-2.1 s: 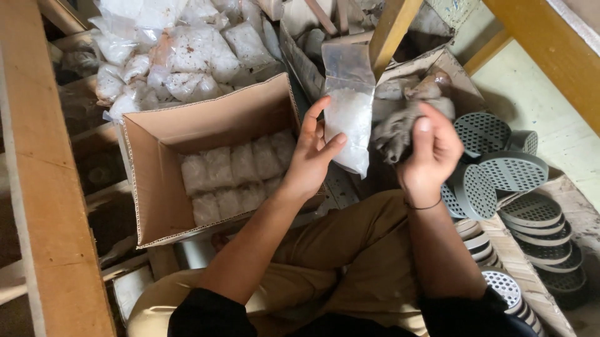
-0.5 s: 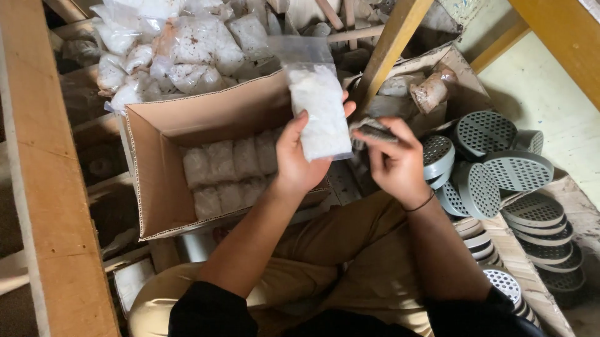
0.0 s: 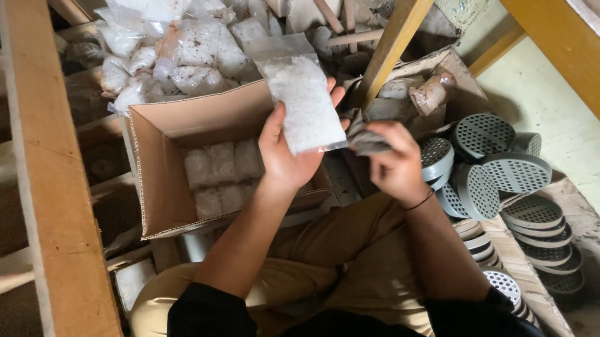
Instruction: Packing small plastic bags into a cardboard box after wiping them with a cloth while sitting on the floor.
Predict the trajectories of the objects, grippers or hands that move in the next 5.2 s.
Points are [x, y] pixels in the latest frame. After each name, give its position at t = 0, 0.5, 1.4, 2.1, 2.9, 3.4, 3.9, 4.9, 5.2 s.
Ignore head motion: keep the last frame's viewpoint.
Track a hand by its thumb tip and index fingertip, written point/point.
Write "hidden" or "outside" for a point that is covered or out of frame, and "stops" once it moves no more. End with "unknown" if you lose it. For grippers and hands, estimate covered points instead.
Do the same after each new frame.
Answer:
clear plastic bag of white granules: [300, 96] [348, 117] [351, 128] [351, 121] [351, 156] [340, 118] [332, 117] [364, 148] [357, 157]
grey wiping cloth: [366, 139] [375, 112] [371, 129] [355, 146] [365, 119] [335, 149] [341, 154] [388, 113] [371, 122]
left hand: [283, 104]/[316, 77] [346, 142]/[351, 104] [349, 152]/[350, 102] [341, 156]/[345, 97] [347, 130]/[366, 107] [322, 112]/[331, 92] [317, 109]/[322, 89] [364, 143]/[369, 112] [359, 142]/[367, 107]
right hand: [371, 143]/[361, 148] [376, 130]/[370, 103] [371, 144]/[365, 131] [352, 153]/[345, 146] [363, 130]/[355, 124] [342, 151]/[331, 152] [348, 153]/[339, 158] [388, 128]/[379, 117] [374, 130]/[363, 125]

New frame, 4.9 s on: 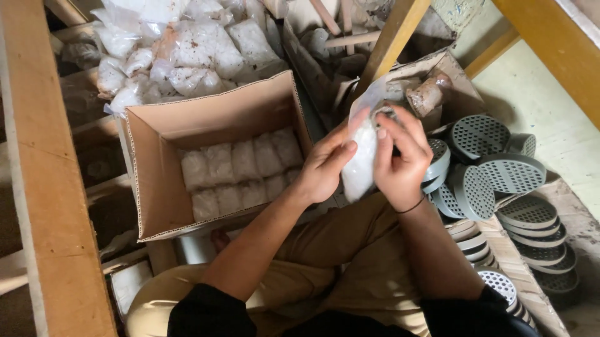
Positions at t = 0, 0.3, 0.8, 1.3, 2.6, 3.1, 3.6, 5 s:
clear plastic bag of white granules: [361, 150] [354, 159] [350, 164] [344, 179] [347, 164] [383, 149] hidden [351, 165]
grey wiping cloth: [384, 115] [368, 124] hidden hidden [355, 166] [335, 177] [360, 170] [371, 170]
left hand: [360, 145]/[366, 114] [356, 144]/[364, 109] [354, 161]/[366, 134] [353, 159]/[359, 110] [360, 170]/[327, 91] [366, 182]/[335, 104] [370, 175]/[371, 133] [348, 175]/[344, 105]
right hand: [384, 130]/[376, 119] [371, 132]/[360, 127] [357, 129]/[352, 122] [349, 136]/[335, 133] [337, 146]/[340, 131] [341, 182]/[328, 177] [356, 117]/[350, 105] [347, 148]/[344, 128]

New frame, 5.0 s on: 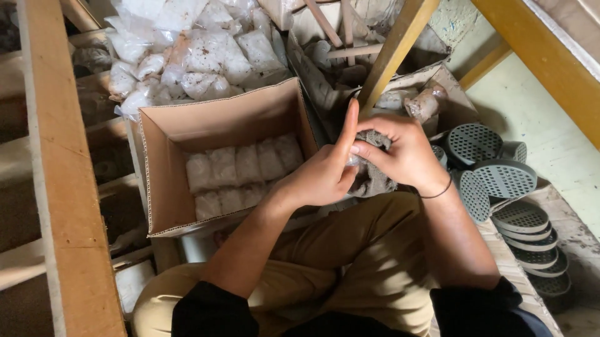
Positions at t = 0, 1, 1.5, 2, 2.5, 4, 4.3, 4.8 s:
clear plastic bag of white granules: [354, 159] [333, 152] [319, 118] [330, 142] [336, 156] [337, 164] [332, 168] [335, 162]
grey wiping cloth: [373, 164] [379, 128] [313, 149] [383, 120] [372, 159] [363, 133] [362, 146] [363, 120]
left hand: [351, 170]/[349, 102] [333, 117]/[341, 116] [305, 98]/[315, 89] [322, 110]/[335, 104] [335, 120]/[346, 121] [347, 138]/[346, 108] [346, 137]/[344, 106] [352, 139]/[345, 105]
right hand: [351, 143]/[348, 124] [360, 126]/[377, 103] [313, 156]/[313, 129] [383, 108]/[391, 90] [365, 129]/[359, 122] [366, 135]/[349, 121] [362, 149]/[344, 143] [362, 126]/[349, 107]

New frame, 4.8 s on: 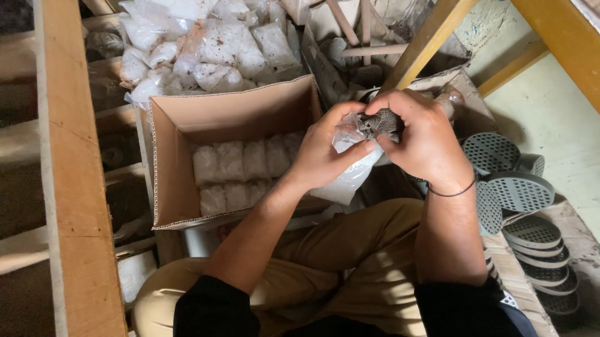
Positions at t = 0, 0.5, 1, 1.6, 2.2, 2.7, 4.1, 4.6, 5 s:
grey wiping cloth: [382, 125] [388, 138] [383, 144] [390, 161] [379, 142] [373, 136] [359, 122] [370, 136] [373, 138]
left hand: [368, 145]/[364, 108] [357, 121]/[363, 116] [350, 114]/[353, 111] [351, 116]/[355, 116] [344, 114]/[350, 110] [349, 115]/[351, 112] [365, 138]/[351, 103] [364, 132]/[348, 138] [353, 122]/[354, 138]
right hand: [381, 131]/[369, 111] [374, 141]/[372, 123] [371, 156]/[369, 131] [381, 149]/[371, 134] [374, 131]/[372, 114] [355, 143]/[365, 122] [361, 135]/[356, 112] [362, 137]/[354, 122] [355, 144]/[355, 118]

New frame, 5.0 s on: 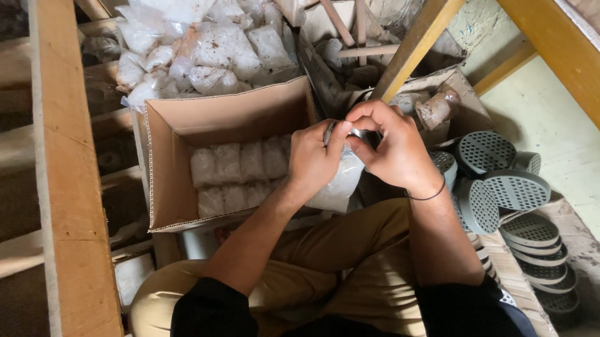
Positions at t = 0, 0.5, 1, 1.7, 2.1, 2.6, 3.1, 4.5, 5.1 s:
clear plastic bag of white granules: [343, 173] [342, 171] [340, 170] [340, 170] [342, 169] [339, 161] [320, 127] [331, 126] [347, 131]
grey wiping cloth: [366, 139] [369, 149] [376, 152] [373, 144] [377, 148] [380, 111] hidden [369, 154] [369, 153]
left hand: [346, 123]/[347, 139] [325, 110]/[344, 112] [335, 112]/[337, 118] [333, 116]/[334, 124] [343, 121]/[340, 125] [341, 119]/[326, 93] [277, 98]/[267, 72] [304, 100]/[288, 66] [353, 147]/[356, 115]
right hand: [349, 144]/[348, 118] [359, 149]/[354, 136] [354, 158]/[368, 147] [355, 165]/[360, 138] [358, 177]/[368, 153] [363, 146]/[394, 125] [336, 181]/[324, 150] [357, 117]/[353, 123] [360, 113]/[353, 121]

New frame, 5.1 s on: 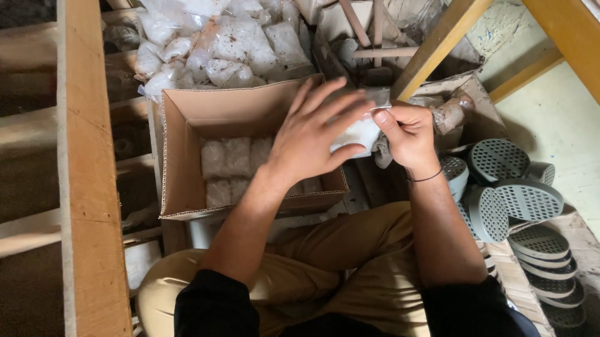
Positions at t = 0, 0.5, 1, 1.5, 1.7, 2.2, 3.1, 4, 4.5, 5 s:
clear plastic bag of white granules: [361, 129] [350, 116] [355, 132] [355, 128] [358, 129] [358, 127] [358, 124] [361, 130] [358, 134] [367, 138]
grey wiping cloth: [382, 153] [378, 147] [386, 151] [389, 151] [413, 127] [429, 126] [431, 130] [386, 105] [376, 112] [383, 112]
left hand: [367, 145]/[373, 113] [346, 116]/[330, 85] [357, 120]/[352, 109] [355, 116]/[351, 111] [357, 118]/[353, 110] [355, 118]/[351, 110] [353, 113]/[351, 105] [364, 118]/[362, 107] [347, 109]/[338, 133] [351, 109]/[350, 127]
right hand: [376, 112]/[368, 120] [366, 106]/[360, 104] [379, 113]/[382, 110] [378, 110]/[383, 96] [382, 123]/[397, 90] [444, 116]/[468, 92] [446, 110]/[468, 60] [379, 115]/[381, 102] [364, 122]/[354, 101] [388, 118]/[361, 96]

